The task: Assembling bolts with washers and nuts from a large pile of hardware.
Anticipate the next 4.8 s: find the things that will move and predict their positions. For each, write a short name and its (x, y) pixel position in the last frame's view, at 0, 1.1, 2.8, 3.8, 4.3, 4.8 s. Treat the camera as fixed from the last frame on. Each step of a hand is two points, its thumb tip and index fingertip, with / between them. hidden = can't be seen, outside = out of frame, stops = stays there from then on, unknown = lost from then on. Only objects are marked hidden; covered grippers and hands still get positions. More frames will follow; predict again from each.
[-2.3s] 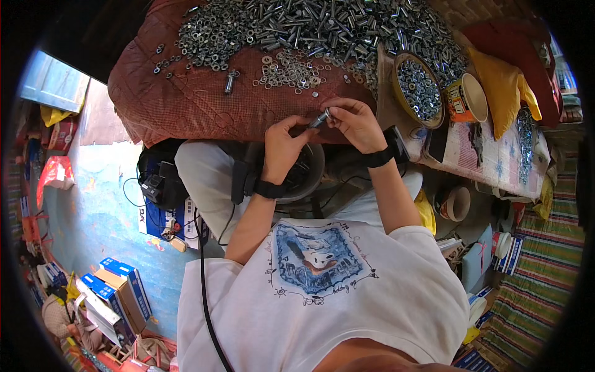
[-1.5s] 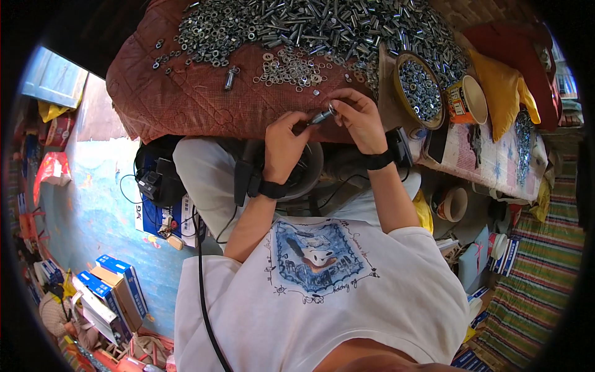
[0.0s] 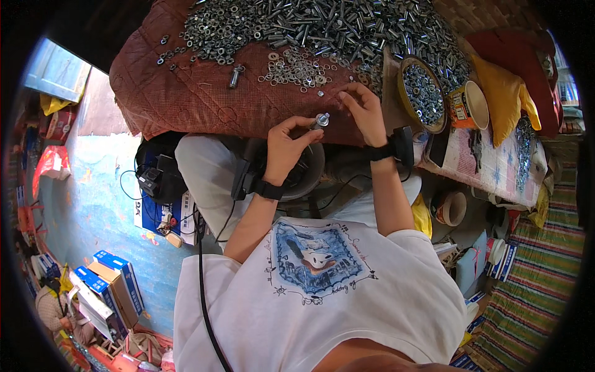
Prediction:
steel sleeve anchor bolt: (320, 122) (272, 116) (314, 117) (319, 117) hidden hidden
left hand: (319, 133)/(317, 125) (272, 127)/(267, 120) (311, 131)/(302, 124) (315, 128)/(303, 123) (287, 124)/(286, 116) (317, 51)/(310, 40)
right hand: (340, 98)/(338, 94) (249, 48)/(251, 47) (371, 128)/(349, 110) (366, 122)/(348, 104) (347, 129)/(339, 122) (348, 130)/(339, 127)

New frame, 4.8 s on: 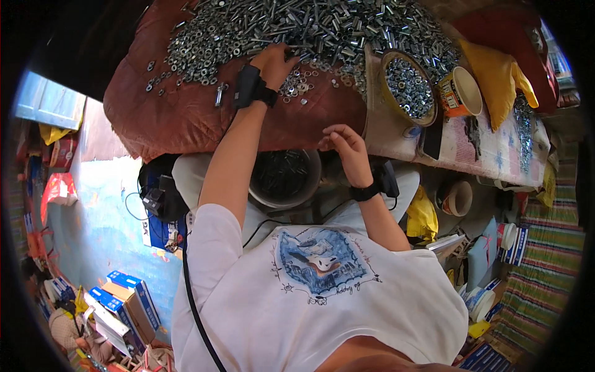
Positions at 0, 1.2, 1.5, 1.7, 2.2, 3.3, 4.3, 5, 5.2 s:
steel sleeve anchor bolt: hidden (257, 107) (262, 113) (270, 113) (279, 113) (295, 123) (302, 137) (295, 127) (294, 127)
left hand: (297, 58)/(290, 49) (258, 111)/(258, 99) (266, 122)/(259, 100) (270, 122)/(265, 102) (271, 124)/(271, 111) (288, 135)/(289, 123) (296, 145)/(301, 137) (292, 137)/(296, 131) unknown
right hand: (334, 134)/(325, 133) (303, 50)/(291, 48) (304, 52)/(295, 48) (312, 51)/(300, 45) (308, 48)/(310, 37) (321, 108)/(318, 99) (333, 103)/(335, 93) (312, 119)/(311, 111) (309, 125)/(308, 119)

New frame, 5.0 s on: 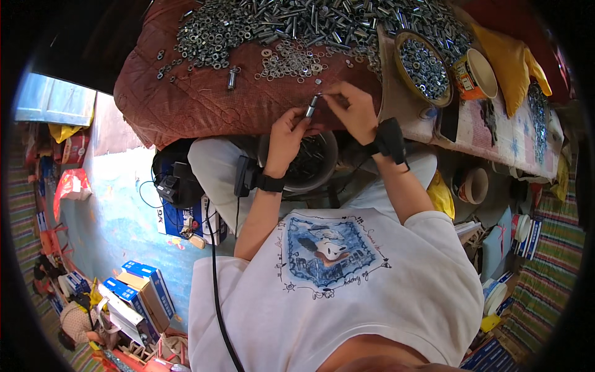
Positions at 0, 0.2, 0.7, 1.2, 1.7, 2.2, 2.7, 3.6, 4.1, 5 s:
steel sleeve anchor bolt: (311, 108) (310, 108) (307, 109) (299, 107) (301, 107) (293, 107) (269, 111) (327, 117) (328, 111) (317, 104)
right hand: (328, 99)/(327, 91) (325, 105)/(324, 99) (320, 90)/(321, 82) (318, 79)/(317, 72) (307, 97)/(308, 90) (291, 87)/(289, 81) (240, 42)/(236, 34) (348, 114)/(346, 106) (380, 105)/(364, 85) (378, 107)/(355, 94)

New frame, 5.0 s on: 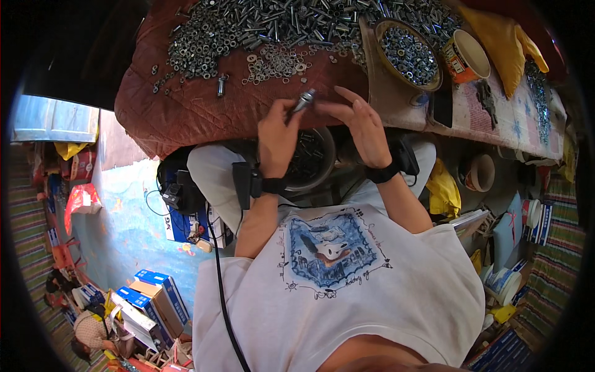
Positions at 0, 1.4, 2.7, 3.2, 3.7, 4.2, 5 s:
steel sleeve anchor bolt: hidden (284, 72) (298, 100) (296, 103) (288, 105) (292, 103) (295, 102)
left hand: (299, 111)/(293, 106) (276, 77)/(276, 73) (296, 108)/(293, 96) (295, 116)/(291, 107) (290, 117)/(284, 109) (293, 116)/(288, 109) (296, 113)/(292, 105)
right hand: (361, 98)/(339, 88) (340, 39)/(341, 26) (302, 99)/(298, 89) (293, 86)/(292, 72) (306, 71)/(306, 61) (310, 65)/(313, 60) (307, 92)/(305, 86)

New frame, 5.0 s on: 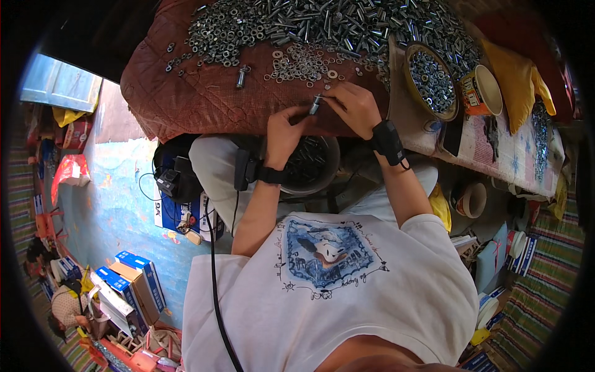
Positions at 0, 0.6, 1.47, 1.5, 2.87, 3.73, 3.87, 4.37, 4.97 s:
steel sleeve anchor bolt: (314, 107) (310, 104) (312, 106) (310, 106) (334, 121) (340, 114) (338, 113) (341, 113) (321, 110)
left hand: (314, 119)/(311, 110) (309, 117)/(306, 108) (310, 117)/(305, 108) (308, 118)/(304, 108) (325, 129)/(325, 117) (331, 129)/(328, 118) (330, 127)/(324, 117) (332, 124)/(326, 115) (314, 124)/(308, 113)
right hand: (329, 99)/(329, 93) (329, 84)/(329, 77) (320, 99)/(316, 88) (317, 95)/(314, 85) (352, 120)/(348, 106) (389, 110)/(372, 95) (389, 116)/(366, 97) (386, 114)/(361, 96) (380, 115)/(364, 100)

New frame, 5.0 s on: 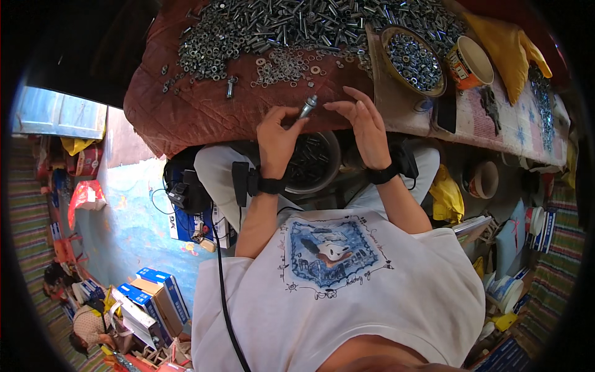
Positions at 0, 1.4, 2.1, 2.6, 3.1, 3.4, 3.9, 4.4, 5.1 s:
steel sleeve anchor bolt: hidden (303, 70) (312, 96) (309, 100) (302, 98) (305, 102) (307, 102) (302, 102) (304, 91)
left hand: (303, 122)/(296, 112) (290, 72)/(292, 66) (307, 105)/(305, 91) (307, 116)/(303, 106) (300, 112)/(296, 105) (302, 113)/(299, 106) (305, 112)/(302, 104) (300, 114)/(295, 107) (303, 103)/(298, 100)
right hand: (361, 101)/(345, 90) (332, 46)/(328, 39) (321, 87)/(323, 80) (314, 75)/(315, 72) (310, 64)/(312, 60) (313, 92)/(312, 87) (314, 99)/(312, 92) (318, 59)/(321, 55) (320, 65)/(316, 56)

